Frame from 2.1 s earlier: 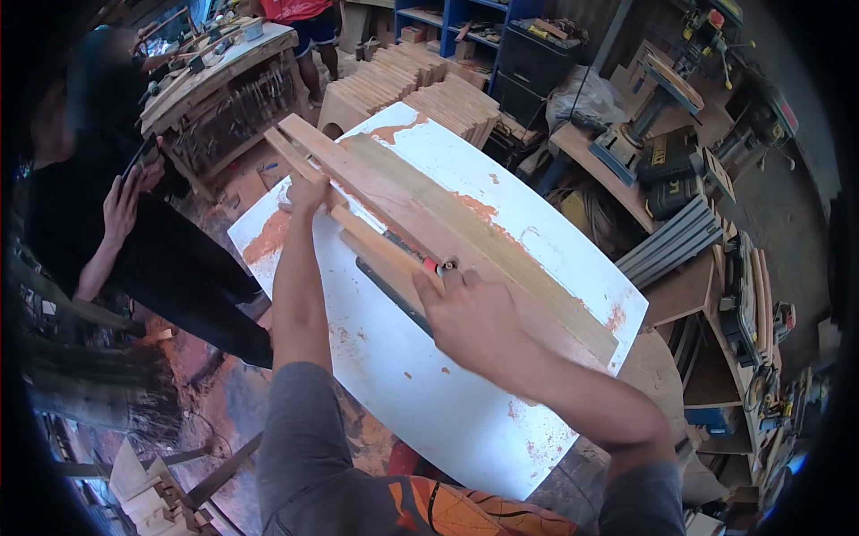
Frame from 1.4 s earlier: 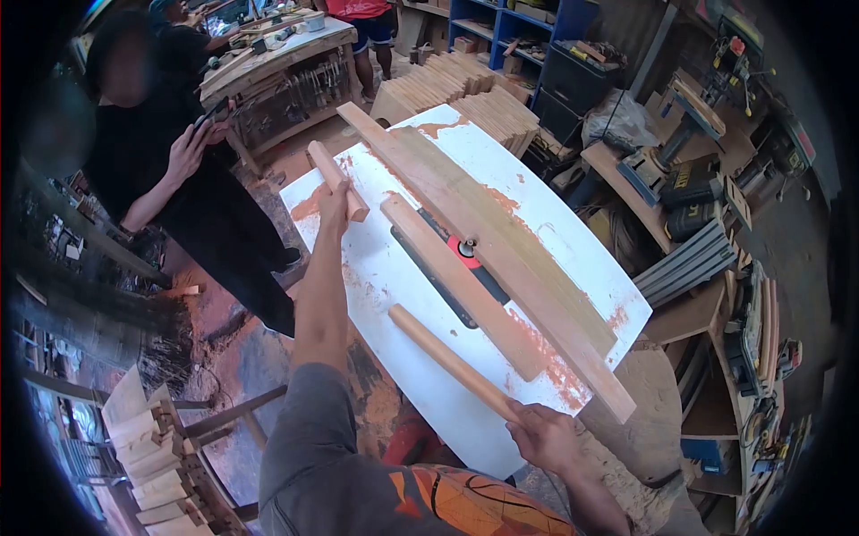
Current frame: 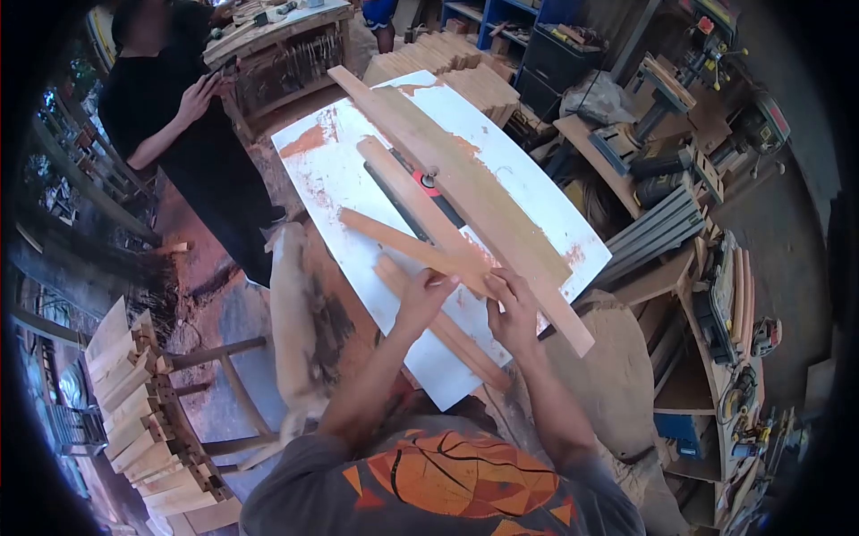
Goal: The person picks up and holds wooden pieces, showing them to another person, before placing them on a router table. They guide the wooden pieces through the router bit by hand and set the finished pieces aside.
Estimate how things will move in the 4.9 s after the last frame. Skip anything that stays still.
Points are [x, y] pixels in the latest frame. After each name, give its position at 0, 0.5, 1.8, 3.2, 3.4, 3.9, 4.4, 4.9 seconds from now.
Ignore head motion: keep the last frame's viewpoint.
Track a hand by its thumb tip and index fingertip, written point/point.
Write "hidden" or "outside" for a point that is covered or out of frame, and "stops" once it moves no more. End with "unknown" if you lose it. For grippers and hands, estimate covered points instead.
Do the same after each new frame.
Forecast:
grooved wooden strip with rounded edges: [421, 252] [504, 240] [531, 233] [480, 243] [479, 241] [473, 235] [468, 229] [462, 222]
wooden push stick: [442, 323] [442, 323] [442, 323] [442, 323] [442, 323] [442, 320] [442, 317] [481, 345]
left hand: [452, 282]/[445, 269] [490, 259]/[489, 220] [563, 240]/[535, 231] [505, 279]/[461, 228] [504, 275]/[458, 224] unknown
right hand: [494, 297]/[488, 279] [570, 261]/[586, 233] [544, 338]/[569, 306] [487, 391]/[489, 355] [490, 389]/[491, 352] [490, 387]/[493, 349] [484, 378]/[492, 353] [530, 391]/[533, 371]

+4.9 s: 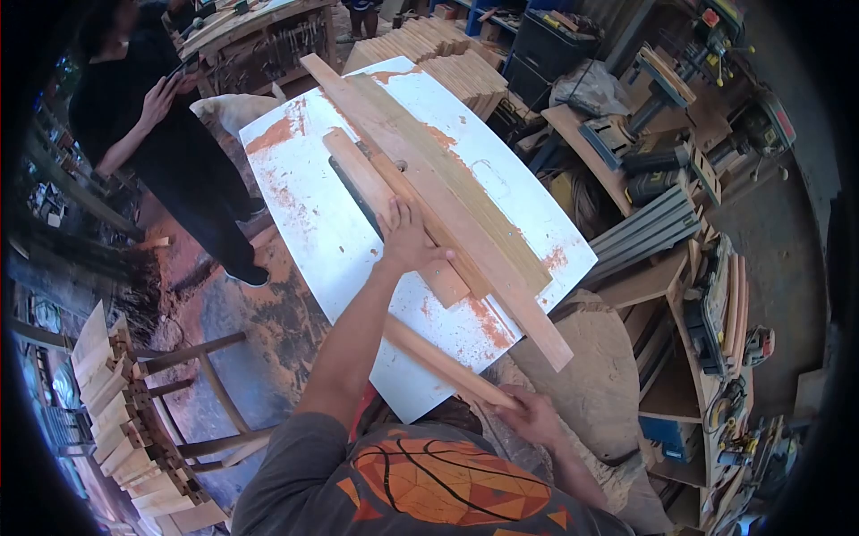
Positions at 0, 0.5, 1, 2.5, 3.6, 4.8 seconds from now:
grooved wooden strip with rounded edges: [430, 223] [425, 216] [420, 209] hidden hidden [364, 144]
wooden push stick: [443, 363] [552, 345] [543, 327] [495, 270] [471, 237] [445, 207]
right hand: [496, 412]/[501, 390] [599, 411]/[602, 389] [593, 389]/[590, 368] [560, 346]/[551, 315] [535, 307]/[525, 273] [500, 263]/[493, 233]

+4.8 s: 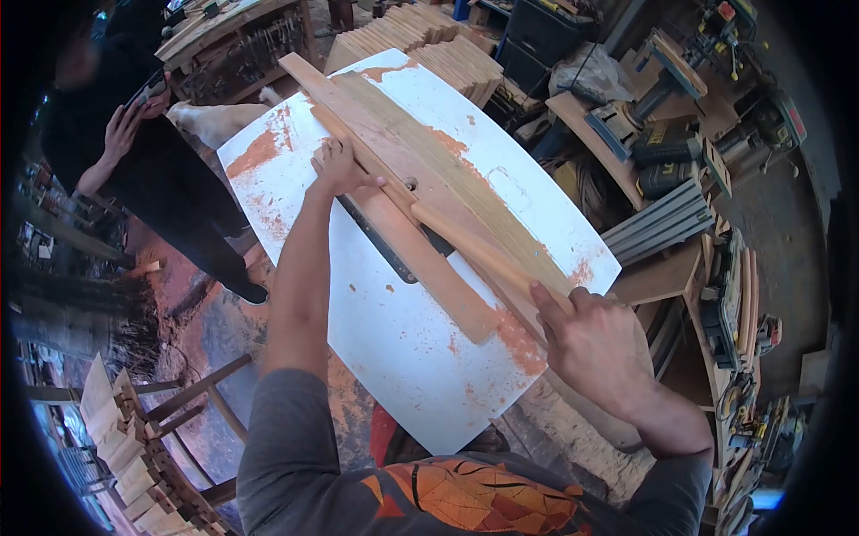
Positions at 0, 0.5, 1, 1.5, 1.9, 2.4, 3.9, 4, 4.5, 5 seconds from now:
grooved wooden strip with rounded edges: [362, 158] [354, 150] [346, 140] [337, 130] [323, 117] [328, 123] [474, 471] [476, 475] [482, 472] [480, 436]
wooden push stick: [486, 257] [471, 240] [461, 230] [442, 212] [412, 180] [491, 202] [437, 369] [437, 367] [457, 385] [457, 385]
right hand: [553, 325]/[545, 289] [526, 319]/[527, 270] [527, 302]/[513, 253] [497, 264]/[484, 228] [461, 228]/[446, 194] [554, 295]/[555, 255] [500, 449]/[507, 422] [503, 450]/[514, 421] [608, 473]/[596, 443] [523, 519]/[534, 486]

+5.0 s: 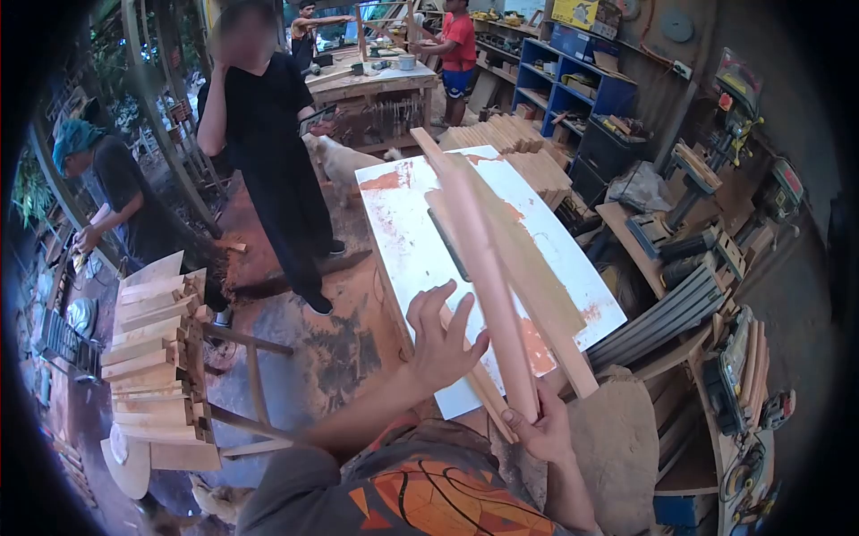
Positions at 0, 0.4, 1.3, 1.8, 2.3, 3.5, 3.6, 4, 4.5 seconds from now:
grooved wooden strip with rounded edges: [491, 288] [634, 250] [564, 308] [594, 343] [556, 324] [515, 292] [515, 294] [516, 303] [520, 306]
wooden push stick: [481, 382] [481, 382] [481, 382] [481, 382] [481, 382] [481, 382] [481, 382] [469, 370] [531, 434]
left hand: [484, 330]/[476, 299] [484, 395]/[490, 362] [528, 358]/[518, 322] [552, 389]/[554, 354] [534, 380]/[538, 361] unknown
right hand: [507, 409]/[521, 375] [517, 400]/[521, 373] [569, 380]/[582, 368] [583, 420]/[595, 414] [564, 395]/[578, 373] [537, 351]/[540, 329] [526, 378]/[535, 354] [480, 406]/[499, 384] [557, 482]/[563, 452]

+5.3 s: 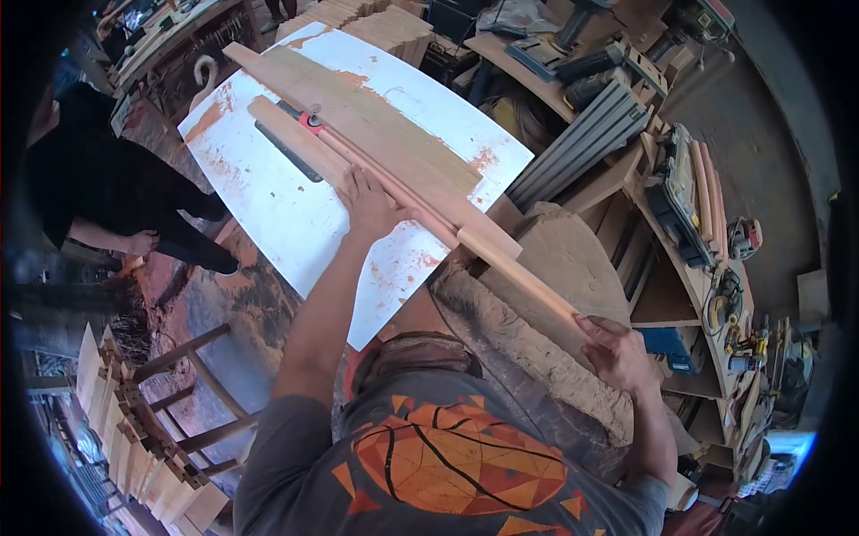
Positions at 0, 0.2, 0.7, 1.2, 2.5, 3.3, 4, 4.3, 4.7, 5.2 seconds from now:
grooved wooden strip with rounded edges: [387, 185] [384, 184] [375, 176] [368, 169] [351, 157] [337, 147] [331, 140] [329, 137] [325, 133] [320, 129]
wooden push stick: [528, 281] [523, 278] [511, 268] [496, 253] [473, 232] [454, 216] [439, 204] [434, 199] [427, 194] [417, 186]
left hand: [419, 215]/[360, 170] [419, 215]/[359, 171] [408, 207]/[350, 164] [400, 198]/[340, 157] [381, 183]/[326, 144] [366, 173]/[315, 135] unknown
right hand: [589, 352]/[579, 319] [590, 349]/[579, 317] [583, 339]/[569, 307] [574, 329]/[556, 294] [553, 305]/[530, 268] [534, 289]/[508, 249] [519, 276]/[491, 236] [514, 271]/[488, 232] [504, 264]/[480, 228] [493, 254]/[469, 219]

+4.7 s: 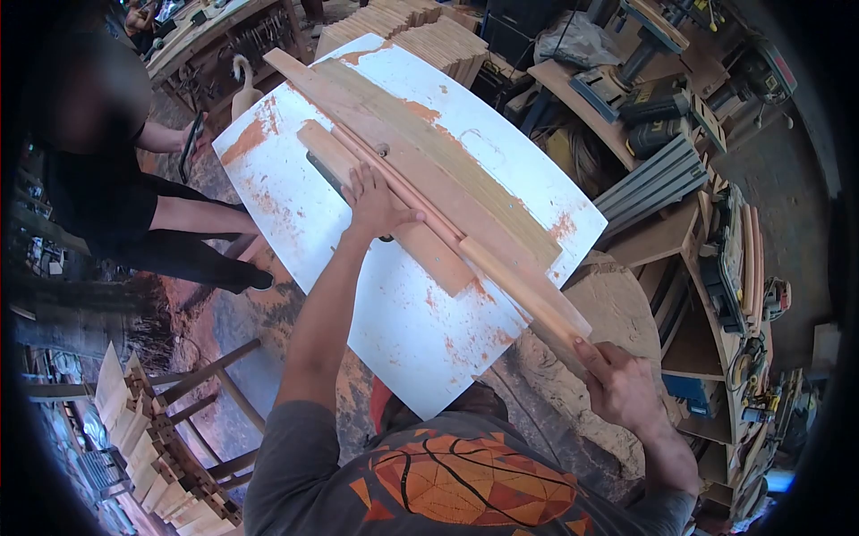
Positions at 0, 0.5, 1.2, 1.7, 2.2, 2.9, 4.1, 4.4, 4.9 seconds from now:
grooved wooden strip with rounded edges: [395, 182] [389, 176] [380, 170] [372, 162] [365, 155] [354, 146] [336, 131] [332, 127] [327, 122]
wooden push stick: [528, 295] [518, 286] [505, 272] [493, 261] [482, 246] [461, 226] [429, 200] [421, 193] [409, 183]
right hand: [594, 377]/[580, 343] [587, 369]/[572, 335] [574, 356]/[559, 319] [564, 346]/[547, 307] [554, 331]/[537, 291] [537, 310]/[516, 267] [505, 280]/[483, 234] [492, 268]/[472, 224] [478, 252]/[456, 210]

